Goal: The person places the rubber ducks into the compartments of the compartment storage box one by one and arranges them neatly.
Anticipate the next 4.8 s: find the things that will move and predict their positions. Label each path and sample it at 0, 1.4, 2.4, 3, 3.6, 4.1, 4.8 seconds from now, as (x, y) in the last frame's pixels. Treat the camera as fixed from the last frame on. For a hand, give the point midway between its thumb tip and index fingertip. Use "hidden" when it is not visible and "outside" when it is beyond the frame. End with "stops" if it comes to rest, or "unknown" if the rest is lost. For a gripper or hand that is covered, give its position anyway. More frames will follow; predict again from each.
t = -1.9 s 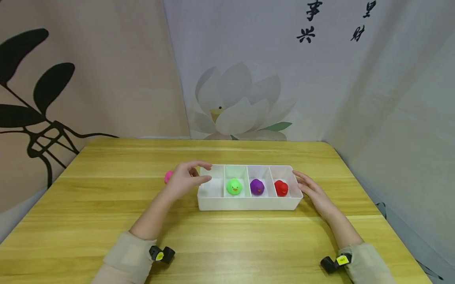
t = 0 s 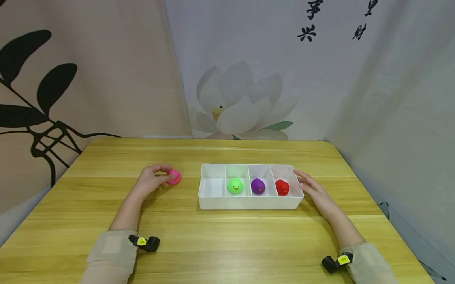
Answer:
pink rubber duck: (174, 177) (180, 171) (197, 168) (207, 176) (211, 182) (212, 184) (212, 186)
left hand: (169, 172) (176, 167) (191, 164) (205, 173) (209, 179) (211, 181) (211, 183)

